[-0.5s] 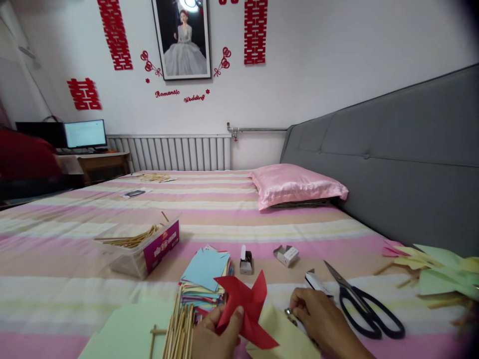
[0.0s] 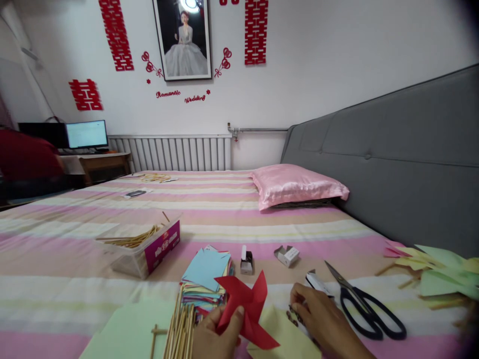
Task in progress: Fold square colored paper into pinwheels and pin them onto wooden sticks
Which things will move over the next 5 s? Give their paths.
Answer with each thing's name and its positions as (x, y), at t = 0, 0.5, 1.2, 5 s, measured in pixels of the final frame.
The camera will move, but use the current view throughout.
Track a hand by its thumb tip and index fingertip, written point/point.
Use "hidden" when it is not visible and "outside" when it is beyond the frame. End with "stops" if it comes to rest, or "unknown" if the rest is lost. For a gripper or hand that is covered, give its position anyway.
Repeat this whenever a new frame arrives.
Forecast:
right hand: (302, 304)/(296, 309) (306, 316)/(292, 313) (299, 303)/(293, 311) unknown

